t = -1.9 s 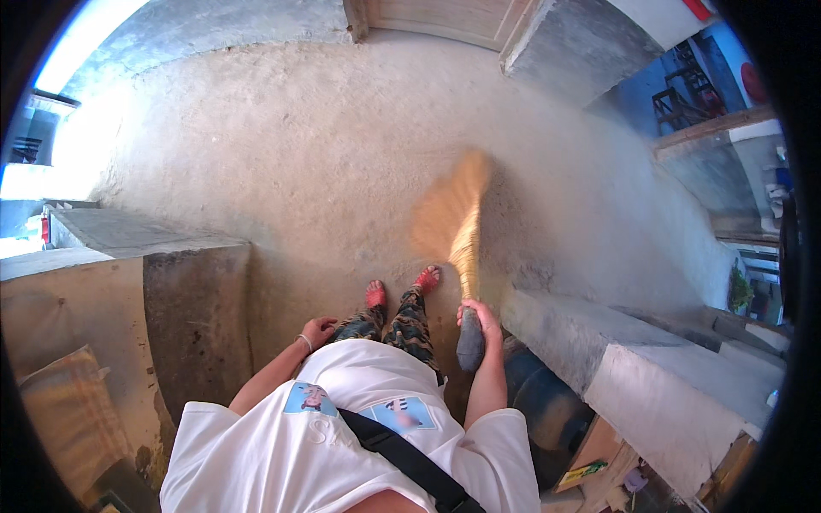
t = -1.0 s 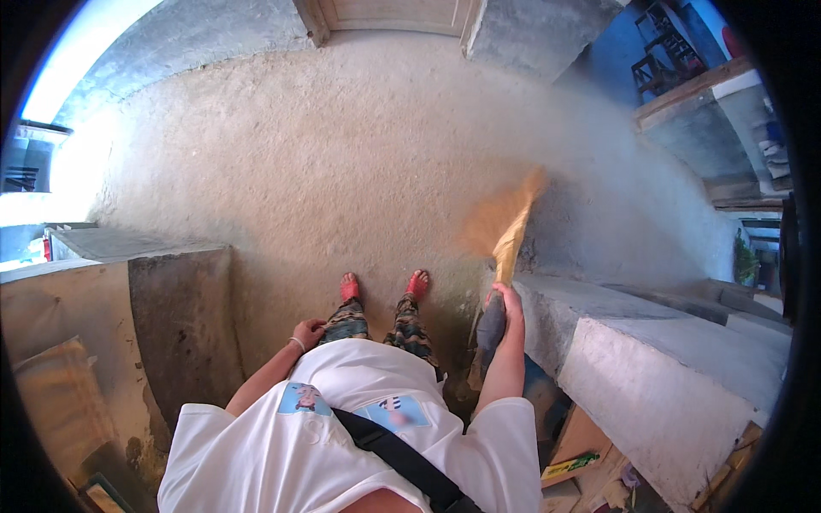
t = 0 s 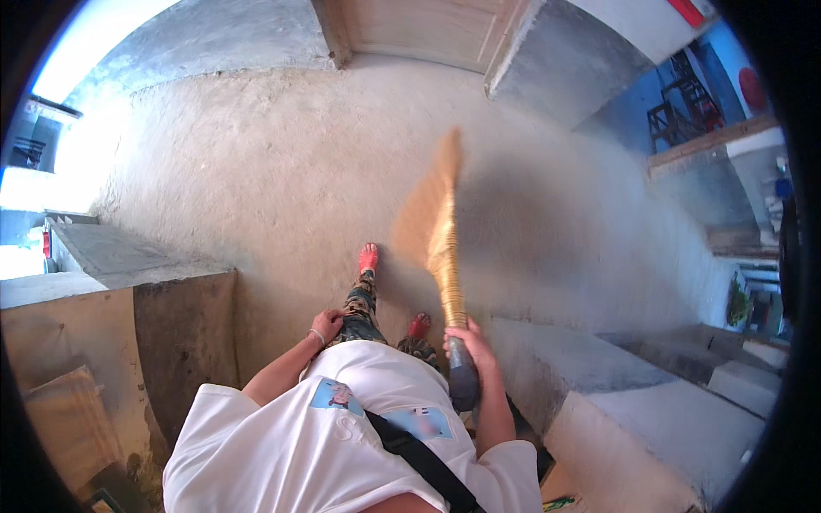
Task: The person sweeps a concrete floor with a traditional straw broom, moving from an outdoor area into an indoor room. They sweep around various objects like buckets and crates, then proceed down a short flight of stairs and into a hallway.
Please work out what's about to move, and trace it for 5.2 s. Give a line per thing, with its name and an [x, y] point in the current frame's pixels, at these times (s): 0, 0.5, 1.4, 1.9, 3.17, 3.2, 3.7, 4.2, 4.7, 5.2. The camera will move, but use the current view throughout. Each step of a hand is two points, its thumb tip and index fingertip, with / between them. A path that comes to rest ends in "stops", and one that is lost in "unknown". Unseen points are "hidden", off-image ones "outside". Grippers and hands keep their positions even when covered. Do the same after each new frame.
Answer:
straw broom: [443, 254] [305, 178] [380, 176] [433, 189] [550, 242] [554, 242] [493, 141] [541, 142] [539, 129] [624, 201]
left hand: [340, 320]/[344, 315] [303, 289]/[307, 285] [310, 279]/[314, 274] [319, 277]/[322, 275] [375, 254]/[376, 251] [375, 252]/[377, 249] [402, 210]/[404, 208] [403, 159]/[404, 159] [442, 144]/[444, 142] [503, 148]/[500, 149]
right hand: [449, 331]/[452, 321] [315, 213]/[319, 214] [392, 213]/[391, 217] [433, 246]/[436, 242] [538, 279]/[537, 281] [542, 279]/[541, 280] [488, 186]/[486, 180] [532, 170]/[529, 170] [545, 160]/[538, 160] [611, 210]/[610, 213]

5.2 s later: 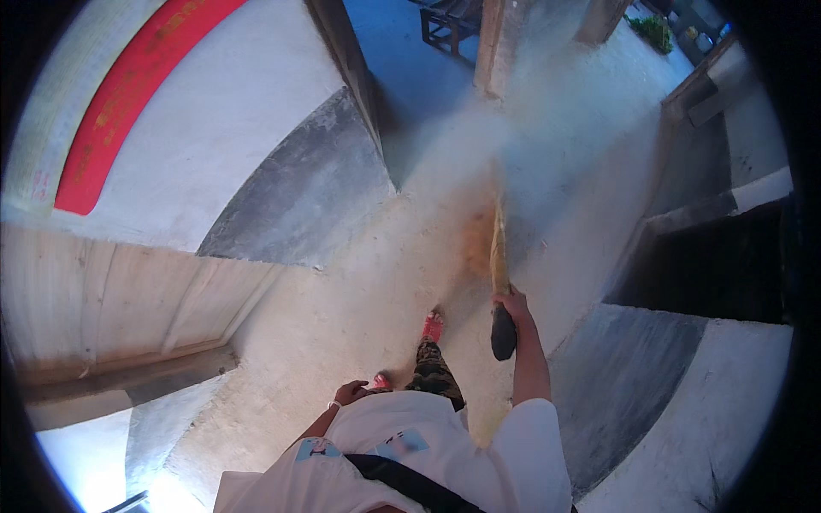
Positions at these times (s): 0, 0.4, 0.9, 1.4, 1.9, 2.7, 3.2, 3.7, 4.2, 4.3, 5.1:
straw broom: [498, 256] [445, 262] [503, 288] [479, 384] [491, 352] [509, 273] [518, 292] [587, 298] [621, 256] [623, 257] [650, 223]
left hand: [365, 392]/[365, 385] [373, 365]/[376, 357] [360, 322]/[368, 317] [339, 303]/[346, 300] [340, 297]/[346, 295] [323, 283]/[329, 282] [337, 288]/[342, 284] [423, 297]/[427, 293] [496, 264]/[499, 262] [507, 258]/[509, 256] [521, 223]/[520, 224]
right hand: [495, 298]/[498, 288] [456, 321]/[457, 308] [452, 375]/[485, 365] [432, 387]/[430, 389] [446, 369]/[444, 371] [468, 292]/[475, 295] [490, 286]/[488, 288] [543, 328]/[552, 327] [601, 295]/[601, 290] [595, 296]/[603, 290] [629, 242]/[632, 244]

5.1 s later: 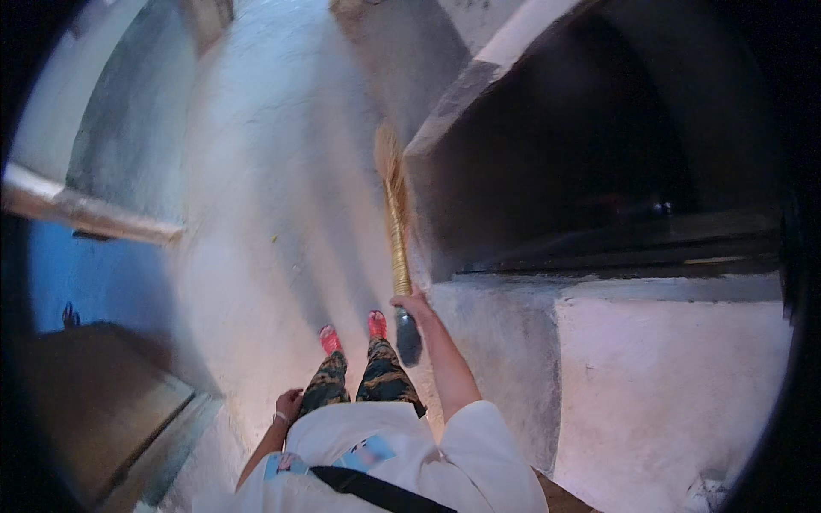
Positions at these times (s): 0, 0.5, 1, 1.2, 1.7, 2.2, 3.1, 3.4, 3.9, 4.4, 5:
straw broom: [398, 237] [373, 182] [372, 163] [372, 147] [369, 190] [333, 294] [317, 317] [307, 365] [311, 298] [352, 325] [348, 288]
left hand: [300, 397]/[301, 392] [301, 369]/[301, 362] [320, 350]/[318, 343] [322, 343]/[321, 337] [332, 350]/[330, 343] [339, 399]/[337, 392] [342, 413]/[341, 408] [339, 409]/[338, 404] [344, 417]/[347, 415] [357, 407]/[354, 402] [366, 388]/[363, 383]
right hand: [393, 299]/[399, 284] [386, 232]/[382, 227] [368, 192]/[370, 188] [386, 196]/[382, 186] [372, 234]/[370, 232] [370, 340]/[361, 334] [353, 357]/[349, 346] [361, 388]/[356, 384] [365, 347]/[362, 341] [404, 342]/[398, 337] [419, 314]/[405, 304]

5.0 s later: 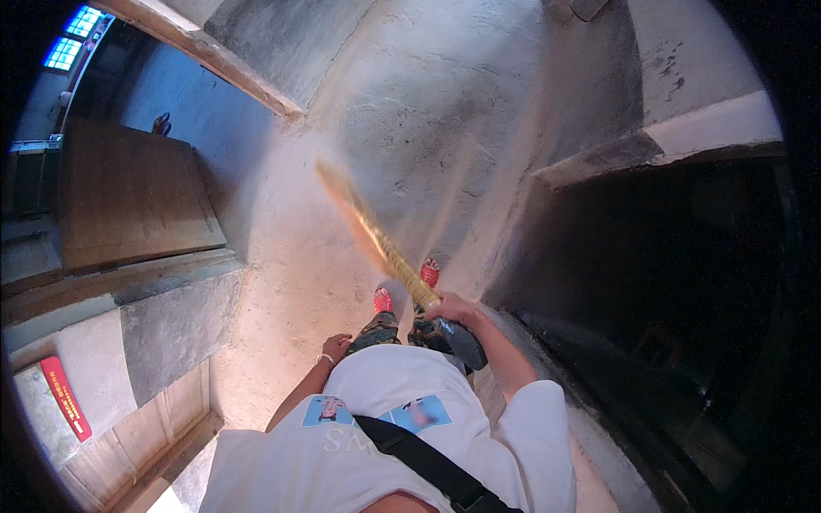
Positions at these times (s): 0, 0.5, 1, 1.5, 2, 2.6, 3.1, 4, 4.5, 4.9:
straw broom: [389, 254] [468, 163] [330, 176] [355, 110] [362, 129] [447, 76] [513, 86] [459, 46] [467, 63] [466, 94]
left hand: [348, 341]/[350, 336] [352, 333]/[353, 329] [341, 287]/[343, 282] [316, 261]/[318, 257] [325, 243]/[327, 242] [347, 244]/[349, 241] [365, 196]/[364, 196] [395, 117]/[420, 93] [452, 105]/[472, 94] [466, 105]/[472, 94]
right hand: [429, 318]/[426, 301] [491, 237]/[495, 220] [374, 247]/[373, 236] [391, 173]/[394, 171] [393, 203]/[396, 200] [454, 170]/[455, 163] [484, 182]/[490, 166] [418, 100]/[418, 103] [511, 139]/[494, 139] [528, 242]/[519, 237]

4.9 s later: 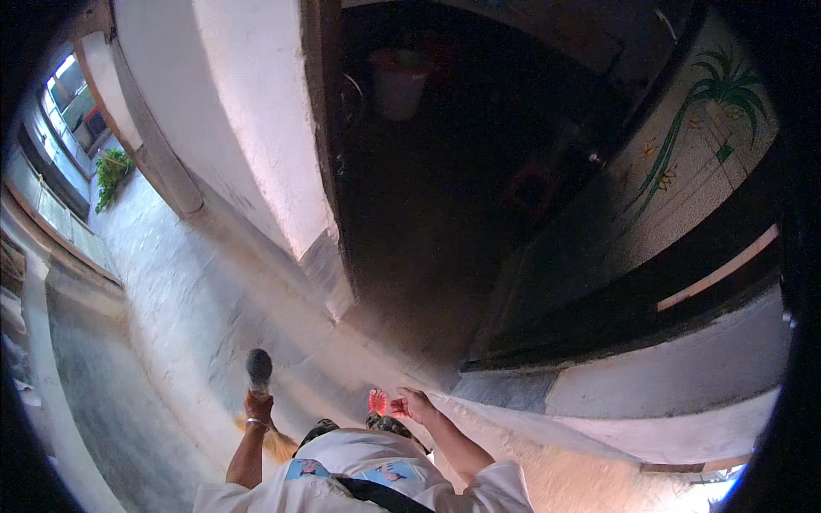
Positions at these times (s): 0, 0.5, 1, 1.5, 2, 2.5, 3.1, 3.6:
straw broom: [259, 413] [256, 379] [282, 330] [275, 291] [294, 321] stops
left hand: [268, 397]/[259, 388] [256, 352]/[244, 342] [274, 308]/[261, 294] [293, 297]/[276, 282] [377, 358]/[366, 329] [366, 370]/[363, 344] [349, 343]/[352, 333] [406, 302]/[406, 296]
right hand: [398, 390]/[393, 393] [470, 410]/[468, 409] [519, 450]/[514, 449] [692, 473]/[696, 488] unknown

